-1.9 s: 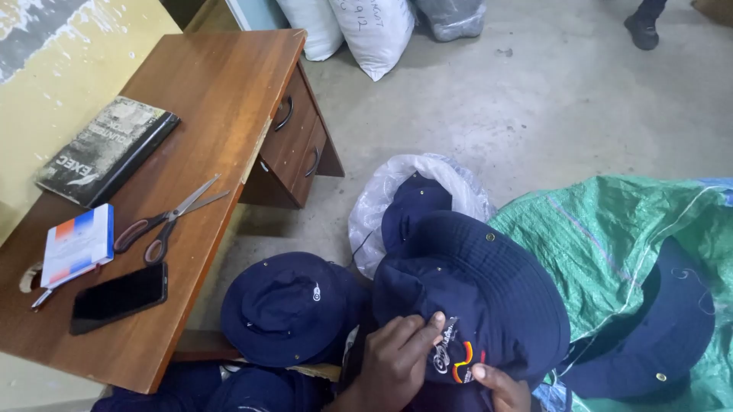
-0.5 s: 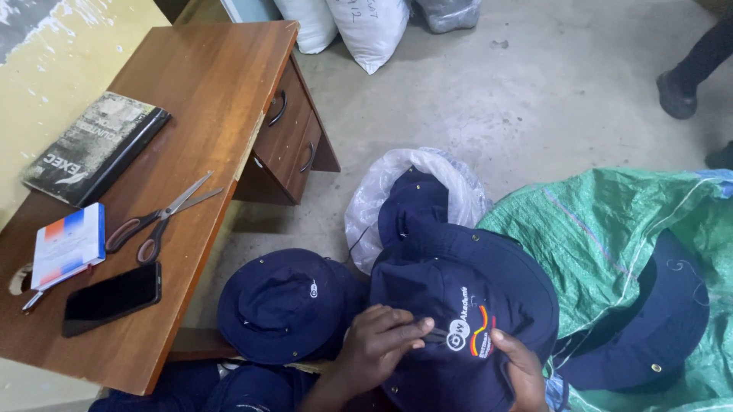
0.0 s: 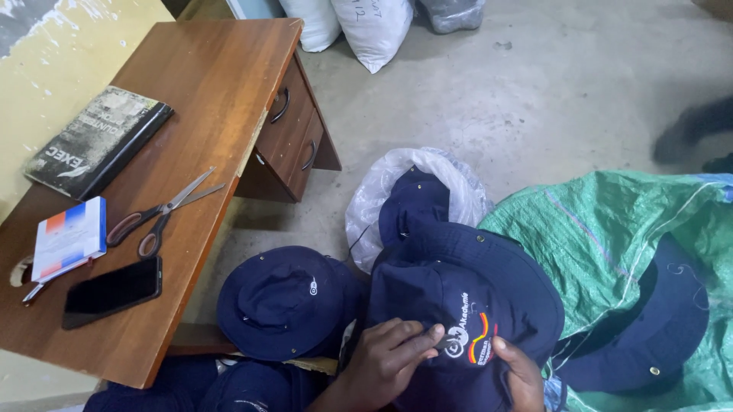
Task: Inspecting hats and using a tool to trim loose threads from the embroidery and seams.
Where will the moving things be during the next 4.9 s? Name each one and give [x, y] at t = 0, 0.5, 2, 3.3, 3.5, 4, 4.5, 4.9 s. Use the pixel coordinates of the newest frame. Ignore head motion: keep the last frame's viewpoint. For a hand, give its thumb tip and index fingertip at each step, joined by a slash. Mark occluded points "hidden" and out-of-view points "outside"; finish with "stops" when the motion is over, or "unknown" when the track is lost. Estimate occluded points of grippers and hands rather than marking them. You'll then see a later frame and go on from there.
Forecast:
purple thread snips: [441, 342] hidden [443, 341] hidden hidden hidden hidden [414, 362]
left hand: [437, 348]/[441, 328] [431, 348]/[445, 334] [434, 348]/[442, 325] [435, 344]/[447, 330] [437, 344]/[448, 329] [434, 343]/[450, 331] [442, 360]/[448, 310] [450, 359]/[434, 322]
right hand: [434, 345]/[442, 331] [451, 345]/[440, 322] [501, 336]/[465, 327] [496, 346]/[492, 330] [490, 358]/[490, 330] [499, 331]/[471, 322] [493, 352]/[495, 330] [495, 360]/[492, 334]

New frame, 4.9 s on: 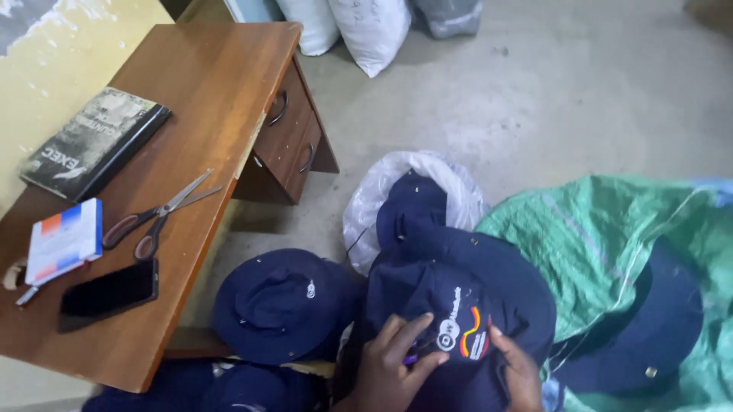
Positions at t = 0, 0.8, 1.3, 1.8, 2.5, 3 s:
navy bucket hat with embroidered logo: [460, 318] [466, 314] [463, 318] [463, 317] [462, 315] [471, 307]
purple thread snips: [410, 358] [435, 334] [423, 332] [420, 332] [436, 337] [448, 342]
left hand: [446, 354]/[430, 318] [419, 338]/[440, 325] [440, 351]/[447, 330] [432, 338]/[437, 325] [436, 359]/[430, 324] [450, 354]/[444, 325]
right hand: [492, 355]/[489, 329] [501, 323]/[479, 317] [498, 325]/[465, 316] [499, 326]/[474, 318] [494, 329]/[469, 323] [505, 336]/[471, 322]

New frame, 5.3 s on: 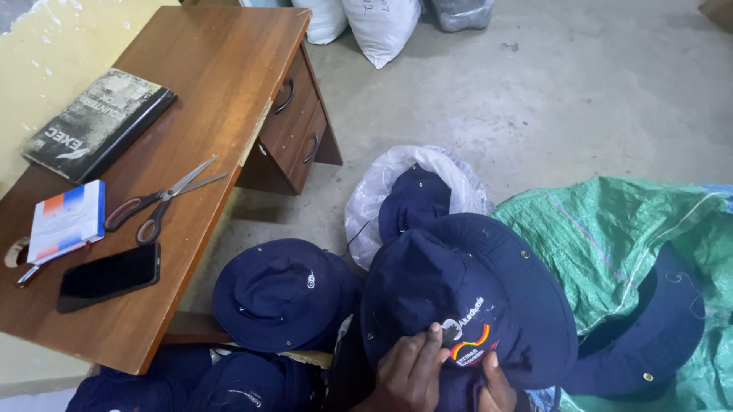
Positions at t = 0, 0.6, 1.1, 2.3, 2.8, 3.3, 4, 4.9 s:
navy bucket hat with embroidered logo: hidden [470, 304] [472, 304] [469, 324] stops
purple thread snips: hidden hidden [449, 338] [426, 330] [425, 333] [419, 333] [411, 324] [417, 333]
left hand: [445, 349]/[435, 327] [448, 353]/[440, 329] [449, 352]/[441, 330] [438, 333]/[449, 321] [430, 338]/[438, 320] [431, 342]/[440, 325] [431, 328]/[436, 318] [441, 341]/[443, 326]

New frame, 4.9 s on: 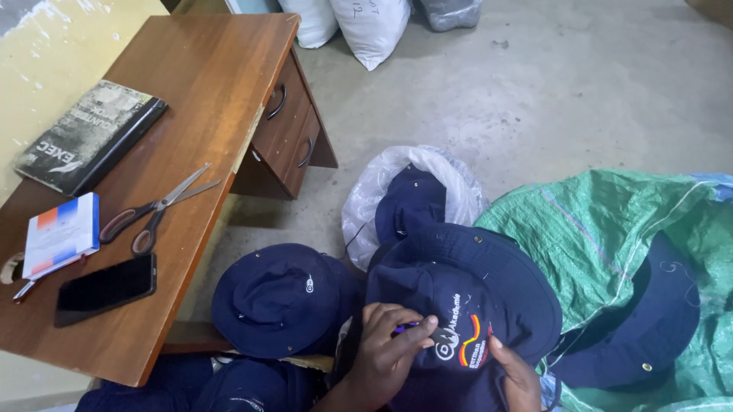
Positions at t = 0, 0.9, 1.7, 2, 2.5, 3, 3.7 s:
navy bucket hat with embroidered logo: [463, 318] [458, 314] [453, 311] [459, 290] [457, 292] stops
purple thread snips: [410, 328] hidden hidden hidden [419, 318] [430, 318] [430, 317]
left hand: [434, 335]/[435, 320] [403, 324]/[416, 309] [373, 325]/[377, 307] [402, 314]/[418, 293] [428, 320]/[418, 284] [439, 325]/[425, 298] [434, 324]/[421, 301]
right hand: [490, 337]/[467, 326] [468, 361]/[471, 335] [446, 357]/[442, 345] [451, 343]/[436, 337] [453, 350]/[457, 323] [458, 342]/[452, 336] [455, 352]/[455, 338]

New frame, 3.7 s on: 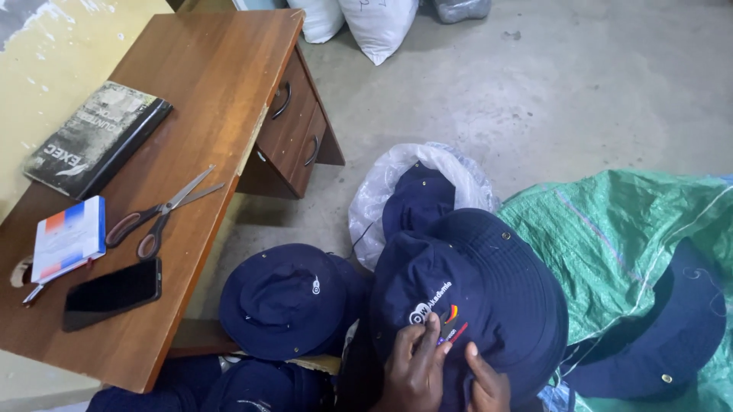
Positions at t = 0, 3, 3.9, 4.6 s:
navy bucket hat with embroidered logo: [468, 304] [574, 301] [532, 300] [522, 303]
purple thread snips: [443, 338] [149, 319] stops
green lighter: hidden [412, 406] [412, 361] [422, 338]
left hand: [446, 340]/[433, 317] [375, 375]/[382, 377] [417, 379]/[425, 355] [433, 378]/[447, 309]
right hand: [467, 363]/[467, 348] [514, 387]/[518, 364] [496, 376]/[504, 351] [497, 355]/[468, 333]

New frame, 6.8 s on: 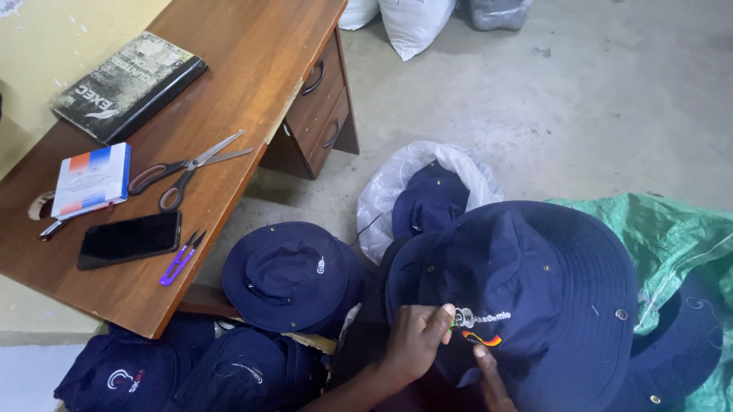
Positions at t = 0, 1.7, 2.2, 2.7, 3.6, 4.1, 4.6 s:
green lighter: [455, 322] [453, 322] [454, 328] [450, 318] [475, 327] [477, 322] [400, 282]
left hand: [448, 305]/[444, 343] [448, 303]/[442, 345] [453, 305]/[442, 344] [443, 298]/[438, 336] [468, 311]/[452, 344] [467, 306]/[456, 337] [429, 285]/[420, 271]

